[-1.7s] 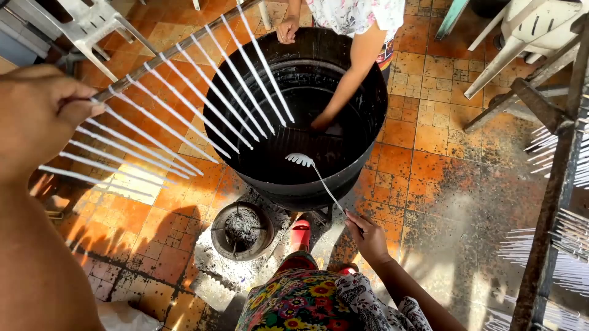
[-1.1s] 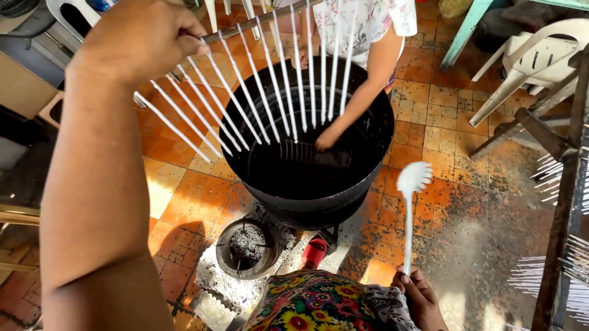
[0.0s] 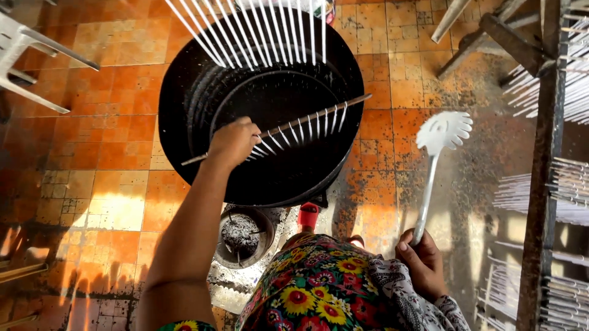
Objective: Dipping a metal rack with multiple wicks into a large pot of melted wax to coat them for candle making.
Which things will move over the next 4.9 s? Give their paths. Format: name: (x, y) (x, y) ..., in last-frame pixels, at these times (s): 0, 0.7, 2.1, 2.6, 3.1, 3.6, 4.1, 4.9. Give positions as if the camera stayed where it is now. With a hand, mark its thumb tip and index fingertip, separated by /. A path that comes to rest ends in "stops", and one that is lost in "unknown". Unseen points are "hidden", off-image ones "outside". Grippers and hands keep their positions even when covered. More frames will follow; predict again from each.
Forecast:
wooden rod with hanging white wicks: (279, 134) (287, 139) (245, 120) (220, 92) (199, 87) (187, 76) (168, 86) (191, 85)
wax-coated white pasta spoon: (433, 173) (416, 164) (468, 72) outside outside outside outside outside
left hand: (257, 139)/(257, 139) (267, 138)/(268, 137) (217, 115)/(218, 120) (167, 81)/(175, 89) (156, 73)/(160, 62) (137, 68)/(138, 41) (52, 98)/(54, 84) (89, 91)/(81, 76)
right hand: (401, 244)/(403, 244) (380, 230)/(383, 228) (417, 123)/(408, 123) (404, 4)/(384, 8) outside outside outside outside

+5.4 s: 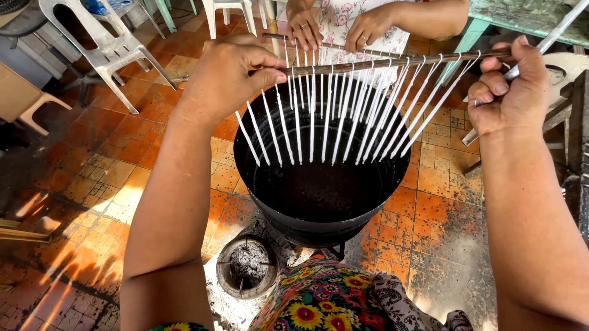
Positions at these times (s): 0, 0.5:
left hand: (286, 74)/(284, 65) (301, 78)/(298, 69)

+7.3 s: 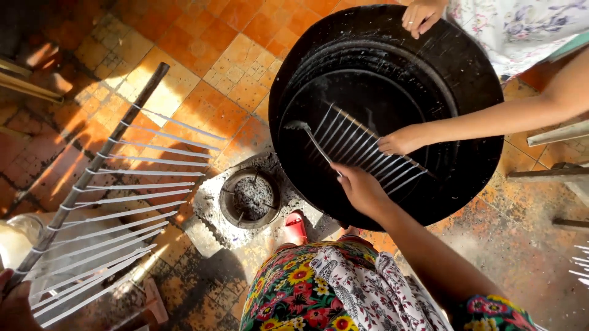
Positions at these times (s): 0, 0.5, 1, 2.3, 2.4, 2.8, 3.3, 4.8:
wooden rod with hanging white wicks: (97, 202) (112, 172) (132, 135) (417, 131) (423, 129) (374, 157) (365, 145) (415, 144)
wax-coated white pasta spoon: (318, 145) (326, 181) (343, 193) outside outside (495, 326) (494, 321) hidden
right hand: (341, 179)/(332, 165) (352, 237)/(347, 215) (361, 246)/(360, 229) outside outside outside outside unknown

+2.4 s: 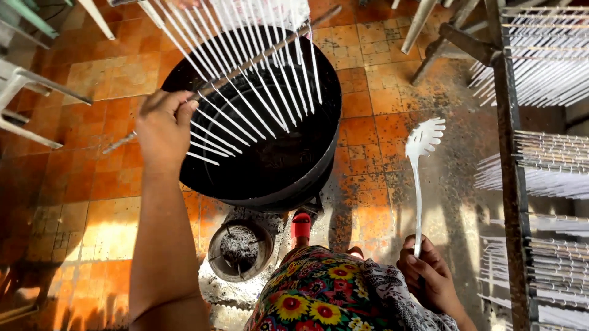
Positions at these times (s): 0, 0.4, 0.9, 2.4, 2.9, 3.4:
wooden rod with hanging white wicks: (230, 97) (266, 142) (273, 142) (244, 109) (228, 104) (205, 83)
wax-coated white pasta spoon: (417, 182) (408, 178) (385, 172) hidden hidden (391, 227)
left hand: (193, 103)/(190, 96) (243, 148)/(244, 145) (252, 145)/(253, 148) (209, 113)/(206, 111) (187, 100)/(183, 97) (154, 79)/(148, 75)
right hand: (408, 259)/(404, 246) (390, 252)/(393, 240) (356, 242)/(364, 227) unknown

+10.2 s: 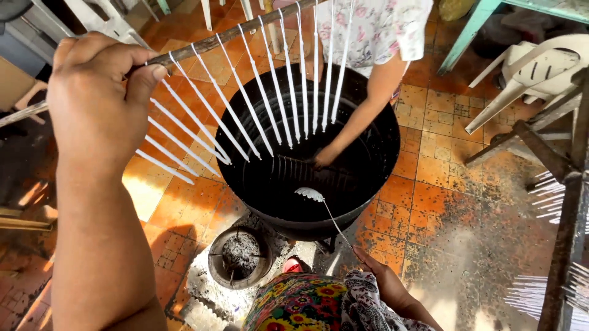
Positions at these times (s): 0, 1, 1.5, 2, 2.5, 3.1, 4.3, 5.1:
wooden rod with hanging white wicks: (212, 78) (296, 75) (310, 126) (309, 167) (313, 173) (309, 172) (315, 154) (316, 128)
wax-coated white pasta spoon: (333, 219) (432, 241) (439, 236) (406, 225) (400, 214) (391, 209) (429, 217) (447, 220)
left hand: (156, 68)/(146, 55) (247, 60)/(240, 53) (276, 120)/(274, 118) (288, 169)/(287, 167) (295, 171)/(294, 174) (296, 172)/(296, 173) (292, 152)/(290, 150) (281, 118)/(278, 113)
right hand: (385, 289)/(354, 247) (419, 301)/(416, 296) (420, 302)/(416, 295) (400, 288)/(393, 280) (388, 265)/(382, 257) (370, 250)/(366, 245) (412, 277)/(406, 269) (428, 289)/(423, 270)

